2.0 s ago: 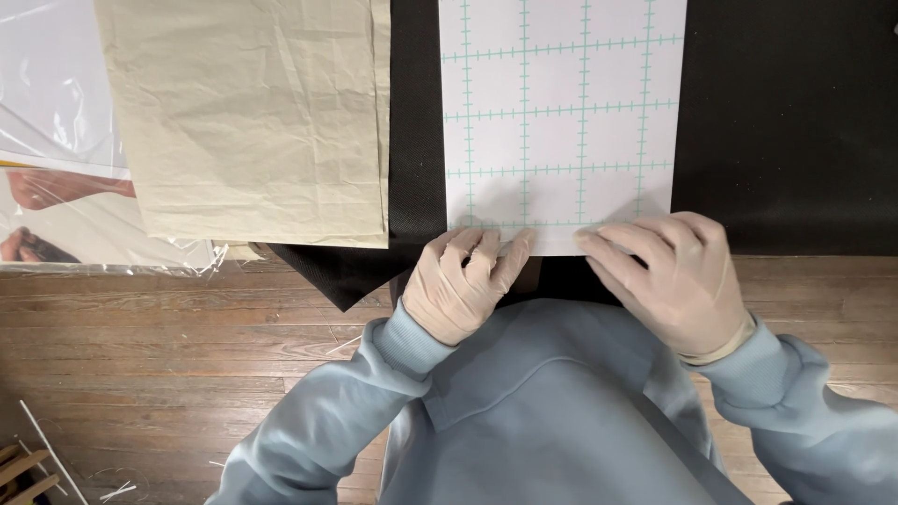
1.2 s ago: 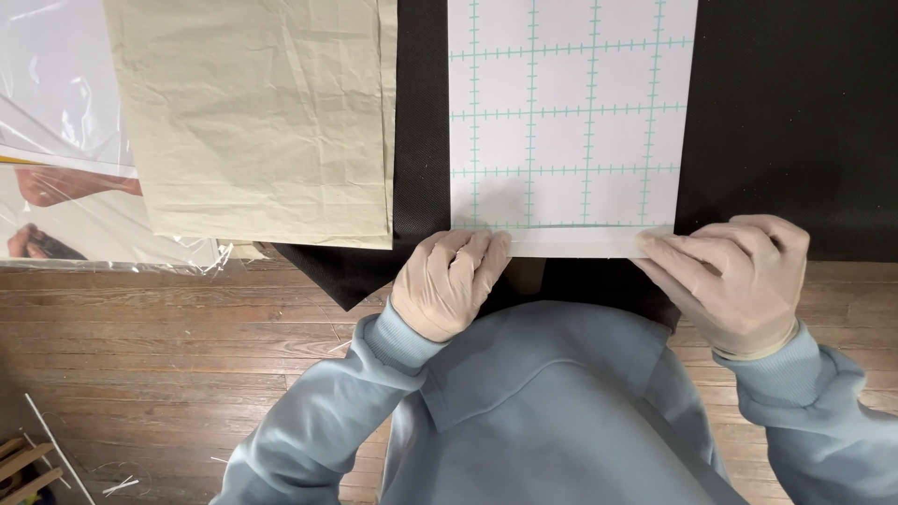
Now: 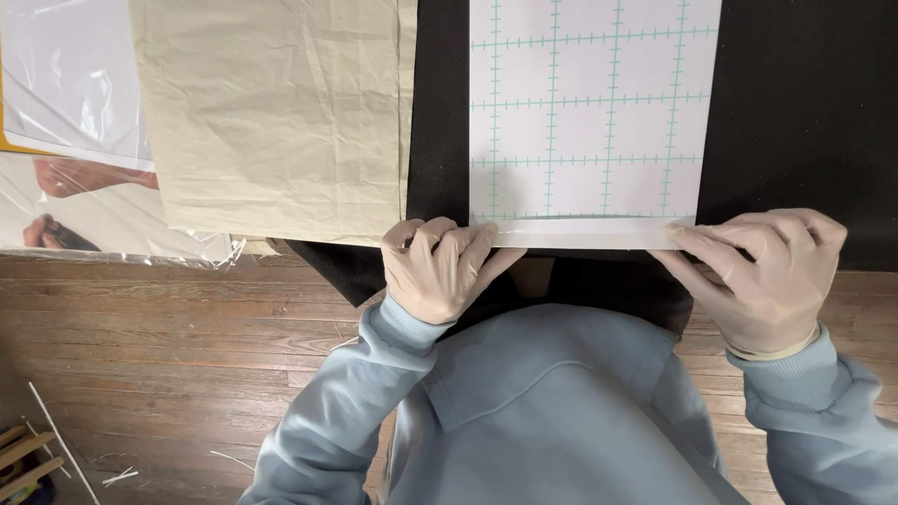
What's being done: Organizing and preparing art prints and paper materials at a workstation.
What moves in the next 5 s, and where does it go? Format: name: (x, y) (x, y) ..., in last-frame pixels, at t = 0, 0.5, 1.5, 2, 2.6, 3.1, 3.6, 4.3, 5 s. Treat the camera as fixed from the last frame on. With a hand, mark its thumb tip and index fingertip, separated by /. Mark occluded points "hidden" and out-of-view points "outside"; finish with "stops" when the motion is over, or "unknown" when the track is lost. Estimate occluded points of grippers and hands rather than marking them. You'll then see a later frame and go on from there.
white sheet with green grid: (589, 98) (585, 95) (583, 70) (591, 78) (569, 83) (592, 78) (708, 55) (543, 73) (547, 131)
left hand: (517, 242)/(482, 225) (521, 234)/(516, 228) (529, 212)/(520, 206) (501, 240)/(494, 228) (462, 136)/(413, 75) (451, 94)/(422, 54) (416, 213)/(389, 117) (447, 190)/(446, 151) (498, 271)/(431, 164)
right hand: (663, 250)/(681, 235) (624, 260)/(637, 234) (605, 255)/(600, 221) (819, 203)/(839, 176) (704, 174)/(727, 84) (729, 106)/(742, 20) outside outside outside

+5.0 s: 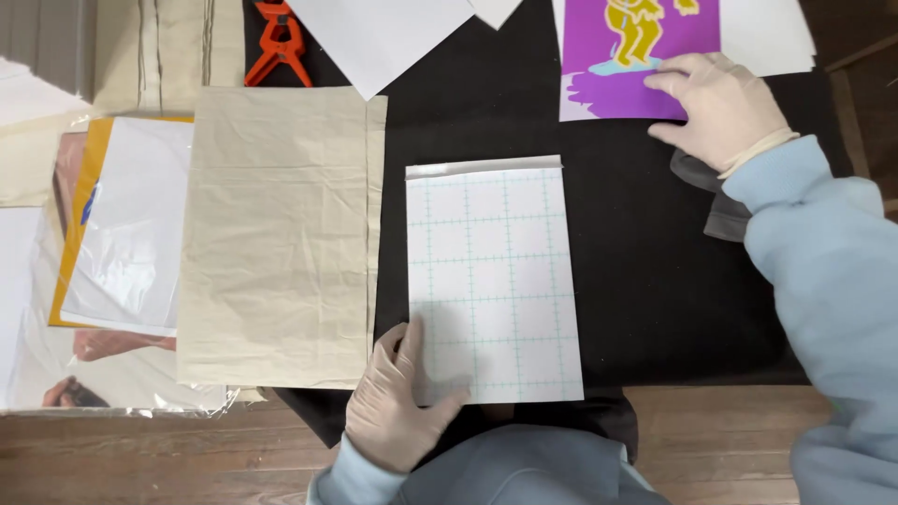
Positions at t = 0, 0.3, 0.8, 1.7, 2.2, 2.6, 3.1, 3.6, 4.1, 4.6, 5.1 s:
white sheet with green grid: (491, 278) (487, 278) (487, 278) (486, 278) (474, 272) (475, 278) (471, 278) (472, 279) (474, 268) (501, 232) (496, 252)
white card strip with rounded corner: hidden hidden outside (674, 37) (700, 308) (715, 297) (699, 273) (731, 234) (702, 222) stops
long rectangular white card strip: hidden hidden hidden hidden (666, 268) (677, 264) (674, 309) (674, 309) (670, 327) (542, 359) (517, 350)
gray cloth: (721, 194) (721, 194) (721, 194) (721, 194) (721, 194) (721, 194) (721, 194) (758, 155) (745, 153) stops
left hand: (463, 390)/(405, 308) (469, 424)/(437, 321) (461, 436)/(412, 389) (419, 402)/(425, 391) (401, 384)/(407, 372) (395, 388)/(399, 373) (393, 389)/(398, 374) (381, 393)/(393, 371) (387, 388)/(398, 357) (433, 345)/(428, 313) (452, 385)/(420, 313)
right hand: (651, 130)/(656, 77) (649, 122)/(648, 91) (490, 1)/outside (723, 124)/(712, 84) (782, 386)/(796, 311) (799, 373)/(793, 310) (793, 349)/(777, 290) (803, 312)/(815, 259) (732, 390)/(731, 318) (617, 393)/(608, 313) (607, 394)/(591, 323)

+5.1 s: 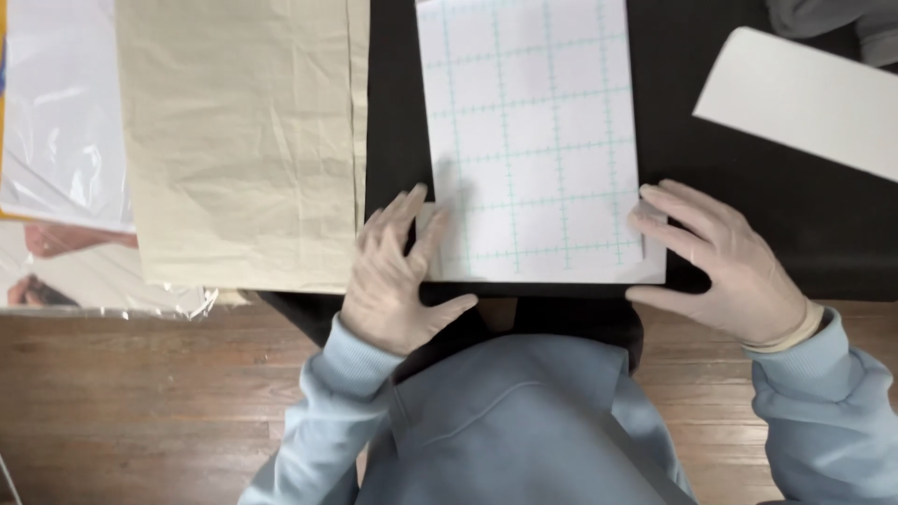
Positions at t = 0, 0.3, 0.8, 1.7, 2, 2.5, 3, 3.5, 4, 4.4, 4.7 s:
left hand: (469, 283)/(437, 198) (477, 279)/(459, 204) (478, 278)/(466, 220) (480, 277)/(475, 221) (477, 278)/(473, 222) (475, 287)/(479, 221) (442, 286)/(471, 225) (444, 300)/(464, 239) (452, 339)/(441, 313) (446, 327)/(431, 332) (430, 336)/(423, 340)
right hand: (638, 298)/(634, 220) (633, 286)/(627, 240) (635, 277)/(639, 243) (531, 298)/(555, 254) (571, 290)/(574, 261) (529, 288)/(537, 259) (531, 287)/(536, 260) (533, 287)/(535, 259) (528, 292)/(534, 257) stops

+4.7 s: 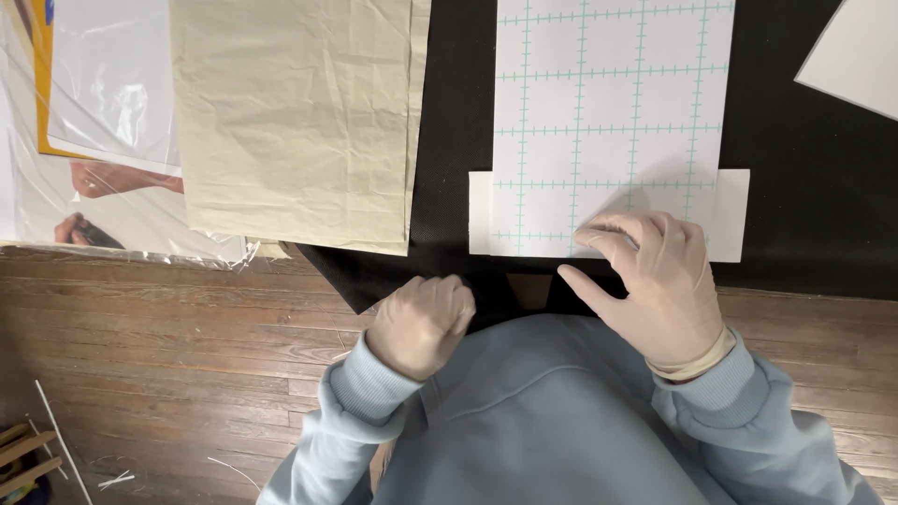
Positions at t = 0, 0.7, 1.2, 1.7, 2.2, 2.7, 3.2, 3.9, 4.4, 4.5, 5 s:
left hand: (463, 317)/(456, 320) (469, 346)/(470, 323) (517, 252)/(529, 225) (510, 251)/(533, 223) (516, 263)/(534, 231) (526, 272)/(536, 233) (542, 260)/(534, 232) (548, 249)/(529, 236) (555, 251)/(536, 238) (555, 251)/(533, 240) (550, 257)/(536, 246)
right hand: (568, 273)/(585, 242) (570, 272)/(588, 237) (540, 269)/(577, 239) (716, 281)/(758, 254) (686, 273)/(701, 255) (698, 270)/(713, 254) outside outside outside outside outside

